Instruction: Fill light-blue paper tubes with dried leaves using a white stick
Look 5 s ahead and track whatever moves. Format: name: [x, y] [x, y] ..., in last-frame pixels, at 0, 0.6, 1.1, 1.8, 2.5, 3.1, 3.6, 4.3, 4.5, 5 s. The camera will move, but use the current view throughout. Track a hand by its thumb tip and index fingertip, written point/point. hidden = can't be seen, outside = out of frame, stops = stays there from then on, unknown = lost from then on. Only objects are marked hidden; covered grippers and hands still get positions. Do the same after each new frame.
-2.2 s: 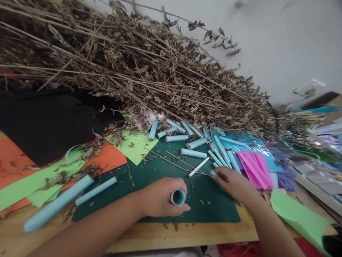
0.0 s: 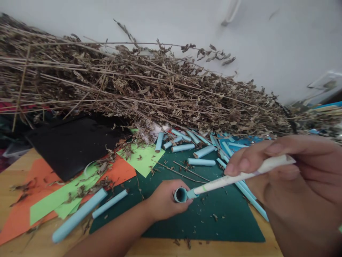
wide light-blue paper tube: [181, 196] [182, 197] [179, 194] [179, 193] [165, 180] [149, 165] [178, 189] [179, 192] [180, 196] [179, 196]
white stick: [243, 175] [238, 182] [195, 188] [188, 193] [181, 197] [180, 182] [254, 184] [234, 178] [202, 171] [224, 178]
long narrow light-blue paper tube: [191, 195] [193, 195] [189, 192] [191, 191] [169, 169] [149, 153] [191, 184] [191, 185] [192, 188] [208, 175]
left hand: [190, 202]/[190, 198] [190, 204]/[191, 198] [189, 200]/[186, 197] [189, 201]/[189, 197] [170, 164]/[167, 162] [147, 149]/[146, 149] [188, 190]/[188, 186] [188, 196]/[189, 189] [190, 198]/[191, 192] [195, 204]/[191, 192]
right hand: [277, 169]/[275, 155] [266, 182]/[262, 167] [197, 189]/[190, 183] [199, 197]/[193, 183] [177, 202]/[179, 201] [202, 195]/[201, 198] [268, 175]/[266, 172] [198, 167]/[197, 166] [193, 178]/[189, 164] [204, 180]/[198, 178]

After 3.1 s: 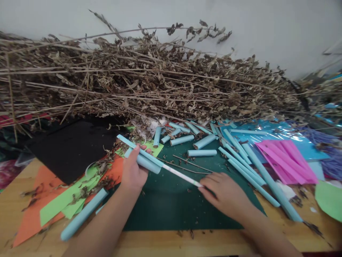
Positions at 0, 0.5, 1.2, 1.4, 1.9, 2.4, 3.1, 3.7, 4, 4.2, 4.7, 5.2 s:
wide light-blue paper tube: [144, 162] [174, 183] [176, 187] [176, 191] [175, 191] [168, 183] [163, 172] [176, 185] [176, 185] [177, 186] [178, 187] [175, 187]
white stick: [181, 176] [255, 172] [236, 167] [201, 164] [213, 166] stops
long narrow light-blue paper tube: [140, 151] [187, 178] [187, 179] [187, 182] [202, 168] [188, 172] [197, 181] stops
left hand: [140, 146]/[140, 146] [185, 184]/[185, 179] [186, 190]/[186, 182] [187, 192]/[189, 185] [192, 197]/[188, 186] [185, 189]/[178, 184] [175, 172]/[171, 168] [185, 189]/[186, 186] [185, 189]/[186, 187] [185, 191]/[185, 189] [187, 195]/[185, 189] [180, 194]/[178, 189]
right hand: [202, 187]/[202, 189] [272, 161]/[269, 158] [197, 159]/[196, 158] [192, 170]/[188, 156] [200, 172]/[194, 171] [191, 178]/[188, 172] [198, 161]/[197, 158] [193, 158]/[194, 157] [193, 157]/[193, 160] [188, 153]/[186, 154] [185, 153]/[185, 155] [179, 187]/[174, 190]

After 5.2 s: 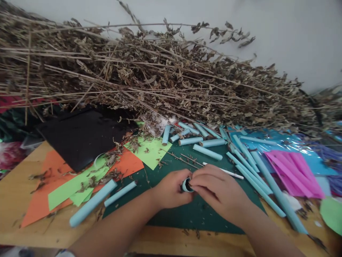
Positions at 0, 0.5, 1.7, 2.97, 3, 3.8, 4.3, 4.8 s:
wide light-blue paper tube: [186, 186] [188, 187] [189, 178] [191, 175] [191, 175] [191, 177] stops
large clump of dried leaves: hidden hidden [146, 129] [152, 124] [152, 124] [154, 121] [153, 126] [121, 139]
left hand: [192, 193]/[190, 188] [194, 195]/[193, 191] [138, 136]/[132, 138] [154, 129]/[152, 125] [154, 130]/[151, 127] [165, 122]/[154, 118] [157, 125]/[154, 124] [125, 135]/[126, 132]
right hand: [195, 186]/[191, 188] [216, 172]/[209, 167] [189, 182]/[184, 173] stops

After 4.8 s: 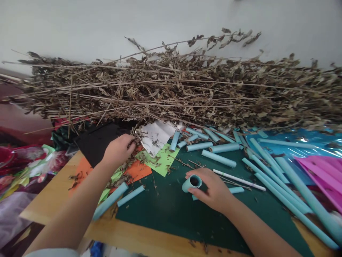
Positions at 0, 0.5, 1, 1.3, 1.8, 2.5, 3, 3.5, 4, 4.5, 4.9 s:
large clump of dried leaves: [133, 146] [131, 122] [200, 154] [199, 157] stops
curled light-green paper strip: hidden [125, 163] [125, 163] hidden hidden hidden [141, 158] [128, 158] [116, 158] stops
left hand: [135, 143]/[136, 140] [147, 130]/[149, 128] [198, 165]/[201, 147] [139, 155]/[137, 146] [135, 167]/[136, 154] [127, 152]/[127, 151] [152, 142]/[149, 140] [130, 148]/[134, 146] [113, 154]/[120, 151] [122, 161]/[125, 154] [124, 156]/[122, 156]
right hand: [190, 187]/[187, 177] [187, 194]/[186, 180] [187, 199]/[186, 183] [189, 196]/[186, 181] [190, 191]/[187, 181] [190, 191]/[187, 180] [189, 194]/[187, 180] [189, 195]/[187, 181] [190, 190]/[186, 178] stops

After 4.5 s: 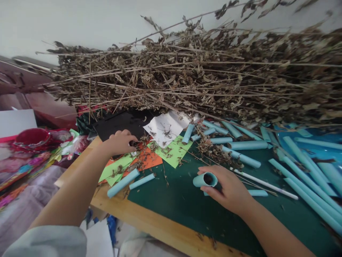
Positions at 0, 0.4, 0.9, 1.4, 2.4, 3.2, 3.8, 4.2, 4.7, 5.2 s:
small clump of dried leaves: hidden hidden hidden [134, 152] [136, 143] [192, 144] hidden hidden hidden hidden
handful of crumbled dried leaves: hidden hidden hidden hidden [121, 170] [121, 170] [131, 165] [127, 153] [173, 149] [179, 147]
left hand: [134, 148]/[136, 142] [135, 144]/[133, 144] [140, 138]/[145, 133] [126, 121]/[124, 113] [135, 140]/[137, 138] [193, 143]/[191, 134] [132, 167]/[137, 164] [124, 156]/[127, 156] [169, 144]/[170, 146] [176, 135]/[179, 138]
right hand: [203, 184]/[199, 171] [202, 185]/[198, 172] [202, 186]/[198, 172] [202, 185]/[198, 172] [201, 186]/[199, 173] [198, 189]/[195, 176] [199, 187]/[196, 175] [198, 189]/[196, 174] [203, 188]/[199, 168] [202, 189]/[197, 170]

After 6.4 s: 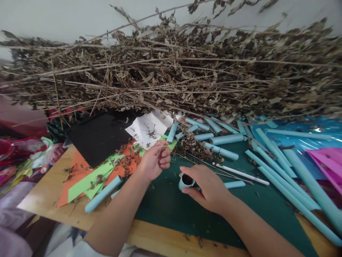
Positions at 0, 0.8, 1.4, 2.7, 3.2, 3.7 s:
wide light-blue paper tube: [186, 182] [185, 181] [186, 186] [191, 180] [186, 177] [193, 186]
handful of crumbled dried leaves: [162, 151] hidden hidden [199, 178] [195, 174] [200, 184]
left hand: [164, 143]/[165, 146] [168, 145]/[170, 154] [188, 170]/[198, 152] [183, 185]/[194, 178] [185, 181]/[187, 179] [193, 195]/[190, 187]
right hand: [184, 188]/[179, 170] [184, 191]/[180, 167] [183, 192]/[181, 166] [188, 188]/[186, 171] [182, 189]/[184, 181] [186, 188]/[195, 170]

